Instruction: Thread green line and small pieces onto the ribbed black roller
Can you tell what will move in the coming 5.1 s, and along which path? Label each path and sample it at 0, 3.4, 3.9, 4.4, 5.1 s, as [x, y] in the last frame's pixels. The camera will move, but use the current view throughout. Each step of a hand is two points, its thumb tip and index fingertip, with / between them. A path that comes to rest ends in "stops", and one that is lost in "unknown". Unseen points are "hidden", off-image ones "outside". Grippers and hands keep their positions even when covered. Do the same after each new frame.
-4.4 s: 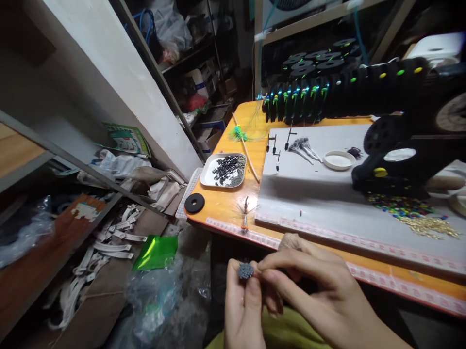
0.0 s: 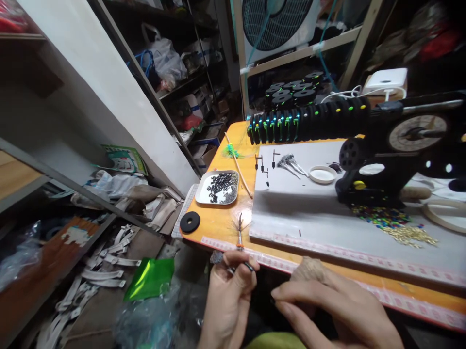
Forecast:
bunch of grey rubber stoppers: [219, 260] hidden hidden [244, 288] [252, 294]
small black tackle piece on line: hidden [295, 287] [294, 233] stops
right hand: [287, 295]/[278, 296] [290, 286]/[284, 297] [284, 341]/[252, 322] [287, 286]/[276, 296] [271, 292]/[268, 304]

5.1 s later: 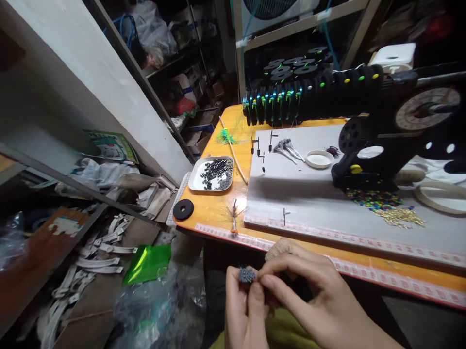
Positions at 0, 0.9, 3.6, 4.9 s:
bunch of grey rubber stoppers: [246, 276] [247, 291] [252, 265] [225, 243]
left hand: [255, 276]/[255, 283] [249, 285]/[256, 310] [279, 263]/[280, 279] [228, 228]/[237, 229]
right hand: [265, 275]/[262, 286] [275, 287]/[262, 292] [296, 316]/[283, 326] [288, 277]/[282, 282]

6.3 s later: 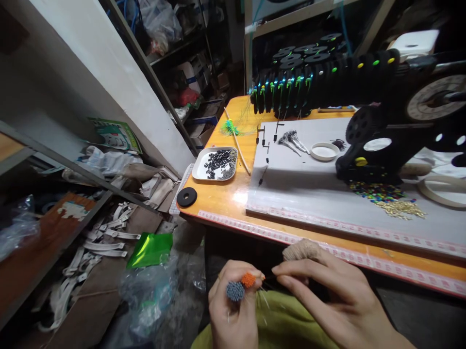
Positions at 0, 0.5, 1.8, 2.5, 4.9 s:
bunch of grey rubber stoppers: [234, 291] [244, 286] [233, 236] [244, 265] hidden
bunch of orange rubber stoppers: [248, 281] [255, 277] [235, 192] stops
left hand: [251, 273]/[261, 281] [255, 274]/[263, 281] [236, 237]/[246, 246] [253, 266]/[256, 276] [217, 163]/[212, 165]
right hand: [284, 275]/[276, 276] [278, 273]/[267, 270] [274, 250]/[268, 256] [272, 270]/[268, 277] [280, 256]/[273, 258]

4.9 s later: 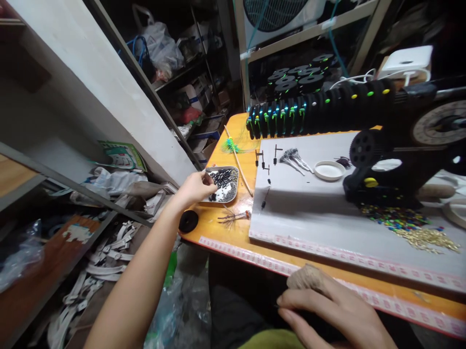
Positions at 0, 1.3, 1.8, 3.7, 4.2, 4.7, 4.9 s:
bunch of grey rubber stoppers: hidden [231, 291] [229, 301] hidden [193, 334] [253, 304] [256, 308]
left hand: [218, 185]/[213, 187] [259, 297]/[259, 321] [268, 310]/[262, 320] unknown
right hand: [289, 304]/[281, 308] [287, 323]/[295, 343] [278, 311]/[272, 317] [312, 273]/[280, 258] outside [270, 309]/[260, 311] [271, 309]/[264, 318]

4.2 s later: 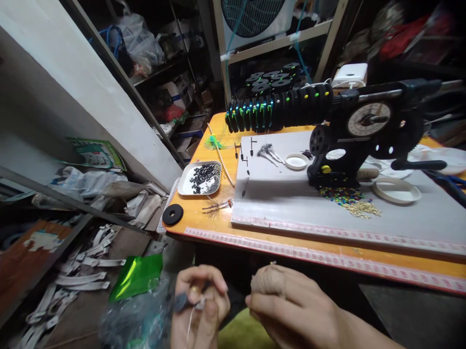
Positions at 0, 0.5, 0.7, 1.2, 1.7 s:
bunch of grey rubber stoppers: [181, 302] [235, 276] [237, 278] [223, 297] [233, 294]
left hand: [211, 287]/[211, 274] [244, 276]/[247, 283] [243, 276]/[246, 287] [226, 288]/[234, 298] [236, 285]/[242, 300]
right hand: [261, 305]/[246, 310] [248, 274]/[240, 278] [249, 274]/[243, 282] [258, 281]/[251, 286] [255, 285]/[249, 291]

